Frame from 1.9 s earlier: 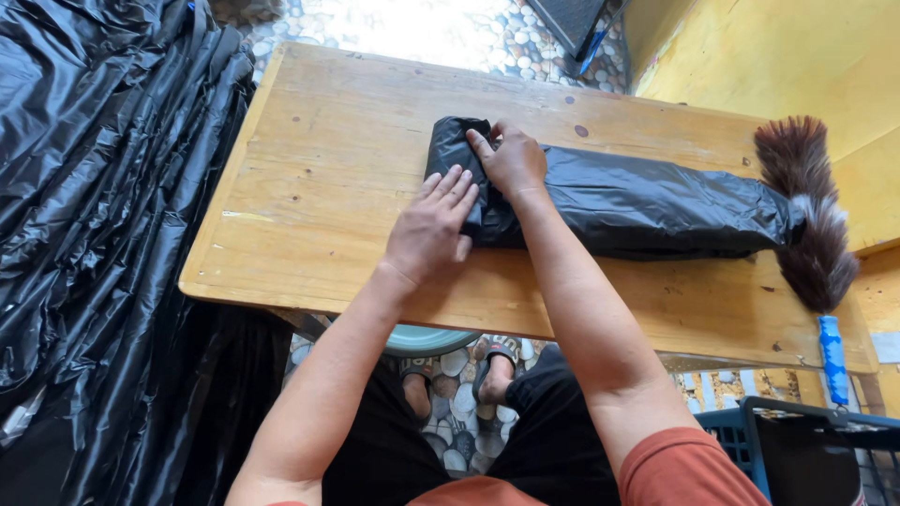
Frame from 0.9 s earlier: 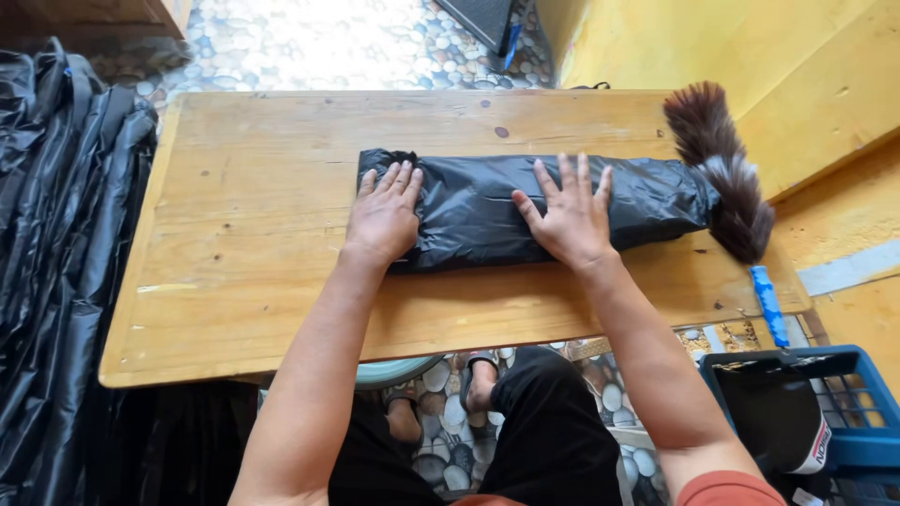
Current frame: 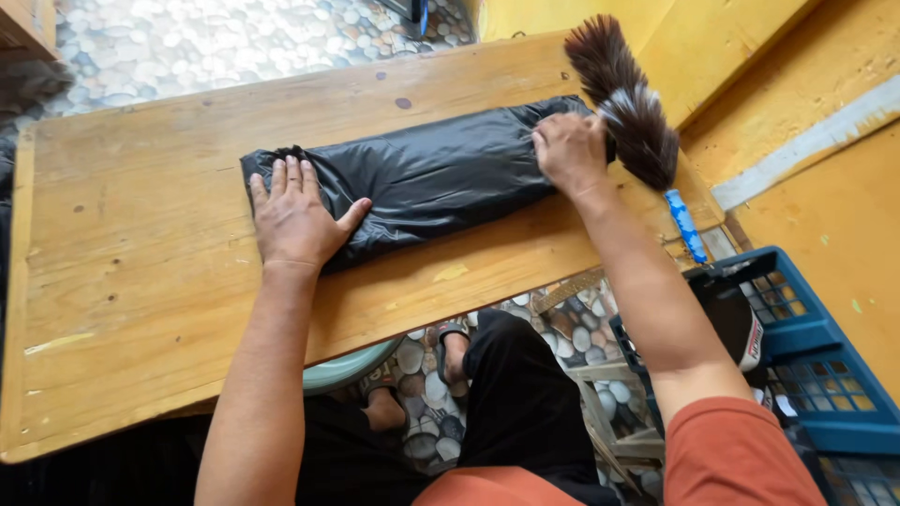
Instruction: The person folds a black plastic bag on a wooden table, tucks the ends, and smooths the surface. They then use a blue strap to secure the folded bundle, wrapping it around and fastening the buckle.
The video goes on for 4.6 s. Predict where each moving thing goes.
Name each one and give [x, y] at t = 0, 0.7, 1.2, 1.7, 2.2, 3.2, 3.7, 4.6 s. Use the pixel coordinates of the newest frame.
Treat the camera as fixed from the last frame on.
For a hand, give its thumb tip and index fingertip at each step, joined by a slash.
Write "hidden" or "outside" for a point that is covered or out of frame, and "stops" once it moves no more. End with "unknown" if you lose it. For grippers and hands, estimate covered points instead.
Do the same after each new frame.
folded black plastic sheet: [427, 180] [435, 176] [440, 172] [440, 174] [443, 174] [451, 172] [459, 177] [457, 176]
left hand: [371, 201]/[306, 163] [369, 199]/[299, 157] [352, 210]/[300, 162] [312, 169]/[285, 148] [290, 200]/[268, 213] [365, 237]/[309, 192] [354, 233]/[344, 203] [319, 188]/[305, 153]
right hand: [532, 136]/[533, 133] [545, 108]/[581, 68] [304, 140]/[300, 132] [295, 181]/[292, 142] [283, 197]/[279, 169] [302, 152]/[320, 141] [284, 156]/[325, 120] [335, 144]/[344, 145]

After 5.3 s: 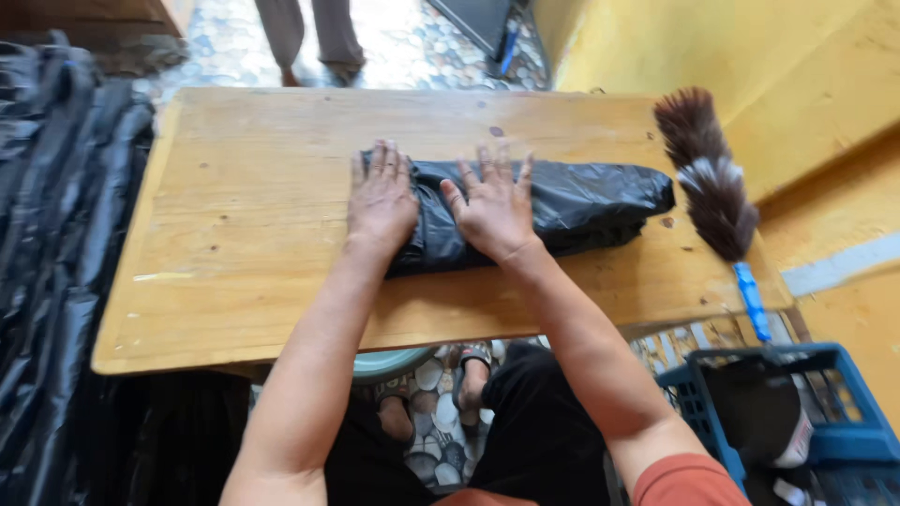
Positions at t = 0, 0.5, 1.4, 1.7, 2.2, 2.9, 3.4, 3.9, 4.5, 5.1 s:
folded black plastic sheet: [513, 209] [500, 212] [493, 215] [488, 212] [479, 213] [472, 211] [469, 211] [471, 208] [473, 207] [478, 207]
left hand: [409, 192]/[404, 157] [409, 193]/[402, 156] [425, 201]/[466, 170] [424, 204]/[466, 189] [422, 206]/[466, 188] [430, 204]/[467, 190] [427, 204]/[467, 186] [427, 203]/[466, 189] stops
right hand: [440, 184]/[458, 165] [537, 192]/[551, 172] [583, 200]/[630, 191] [588, 193]/[617, 182] [592, 197]/[604, 178] [557, 183]/[577, 161] [539, 190]/[548, 167] [545, 179]/[551, 163] [576, 182]/[575, 170] [560, 195]/[585, 201]

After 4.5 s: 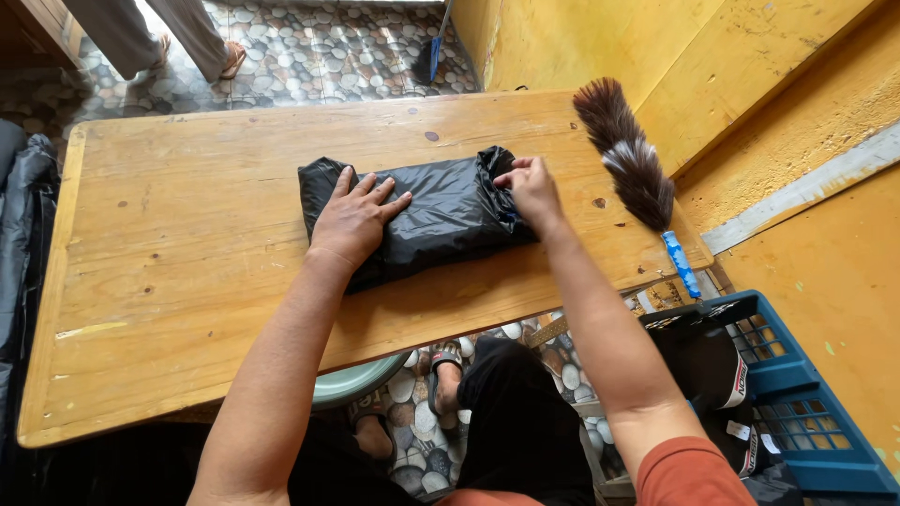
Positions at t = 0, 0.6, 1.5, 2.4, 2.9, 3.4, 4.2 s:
folded black plastic sheet: [419, 215] [424, 215] [418, 215] [412, 214] [408, 216] [396, 220] [404, 218]
left hand: [375, 212]/[409, 195] [378, 211]/[410, 197] [383, 209]/[412, 197] [400, 218]/[435, 214] [398, 216]/[435, 212] [396, 216]/[429, 213] [394, 212]/[431, 199]
right hand: [514, 179]/[511, 169] [501, 194]/[525, 196] [468, 183]/[515, 185] [467, 188]/[490, 158] [457, 186]/[483, 157] [433, 189]/[441, 182] [435, 207]/[478, 200]

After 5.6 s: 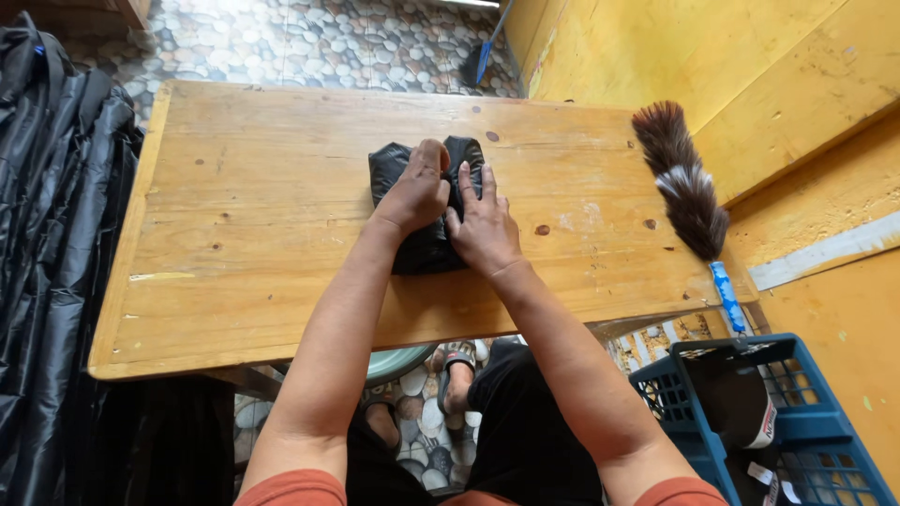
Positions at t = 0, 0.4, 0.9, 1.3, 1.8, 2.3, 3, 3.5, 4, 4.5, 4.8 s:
folded black plastic sheet: [433, 207] [429, 207] [435, 209] [434, 207] [435, 207] [439, 201] [469, 194] [477, 205] [496, 220] [491, 221] [486, 224]
left hand: [442, 184]/[446, 165] [413, 170]/[351, 160] [426, 181]/[366, 185] [422, 182]/[367, 178] [424, 183]/[378, 173] [433, 175]/[388, 162] [496, 183]/[511, 170] [500, 174]/[487, 170] [515, 191]/[472, 195] [498, 177]/[472, 190] [480, 177]/[467, 198]
right hand: [449, 212]/[463, 168] [445, 214]/[457, 170] [460, 194]/[469, 163] [464, 209]/[488, 165] [459, 214]/[475, 169] [453, 216]/[463, 178] [478, 253]/[501, 180] [500, 217]/[503, 184] [538, 208]/[530, 190] [505, 175]/[509, 190] [504, 184]/[511, 200]

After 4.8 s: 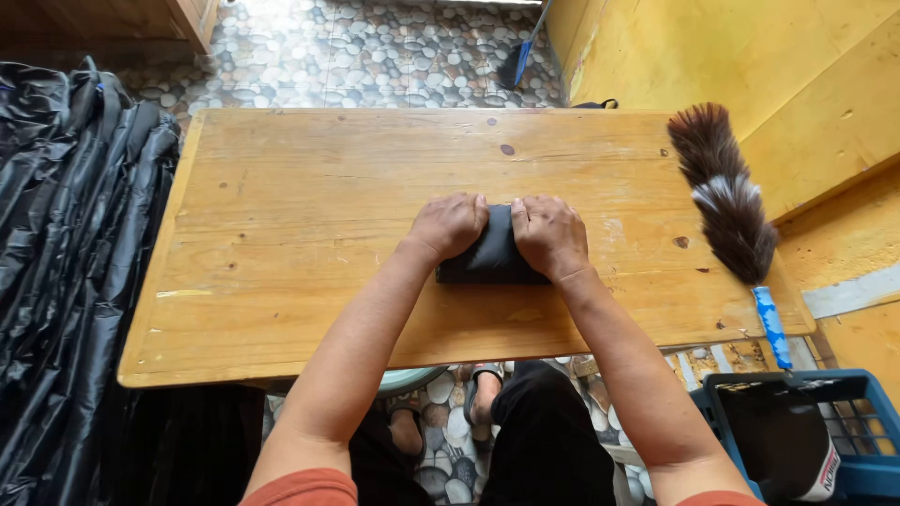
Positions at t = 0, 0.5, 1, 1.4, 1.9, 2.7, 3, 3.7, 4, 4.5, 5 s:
folded black plastic sheet: [495, 243] [499, 242] [502, 244] [505, 245] [501, 248] [501, 248] [503, 251] [502, 249] [501, 250] [512, 254] [501, 237]
left hand: [487, 196]/[477, 215] [515, 188]/[494, 209] [497, 193]/[483, 209] [487, 194]/[477, 213] [490, 197]/[479, 216] [512, 232]/[497, 203] [505, 240]/[497, 214] [524, 232]/[485, 194] [499, 213]/[494, 197] [499, 253]/[467, 225] [463, 270]/[488, 221]
right hand: [511, 202]/[522, 218] [518, 204]/[522, 214] [515, 206]/[527, 221] [512, 207]/[528, 222] [499, 185]/[508, 212] [538, 165]/[513, 162] [489, 223]/[491, 199] [490, 225]/[489, 208] [494, 221]/[493, 214] [509, 261]/[507, 200] [518, 235]/[512, 225]

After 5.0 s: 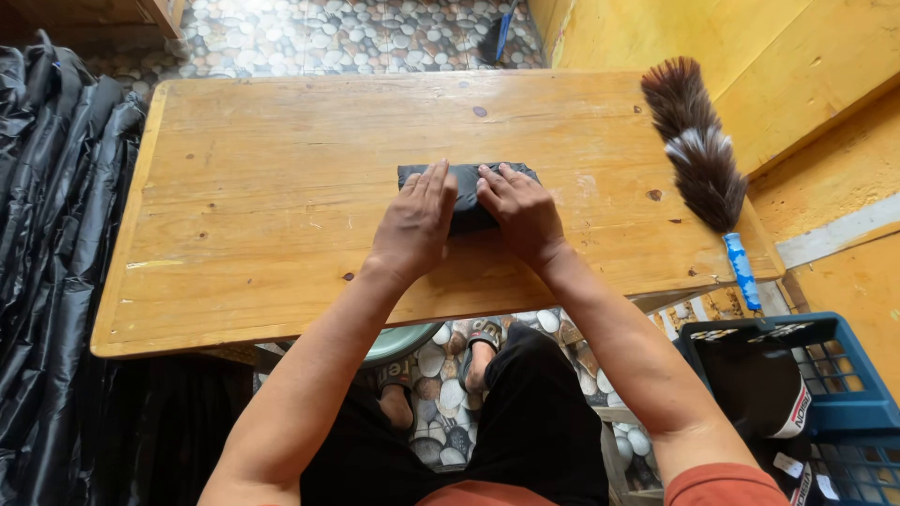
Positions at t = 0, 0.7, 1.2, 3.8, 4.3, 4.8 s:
folded black plastic sheet: [468, 197] [460, 199] [464, 207] hidden hidden [448, 209]
left hand: [432, 231]/[454, 180] [438, 221]/[451, 178] [470, 168]/[460, 151] outside outside outside
right hand: [486, 195]/[479, 184] [451, 169]/[460, 154] [462, 171]/[466, 163] unknown

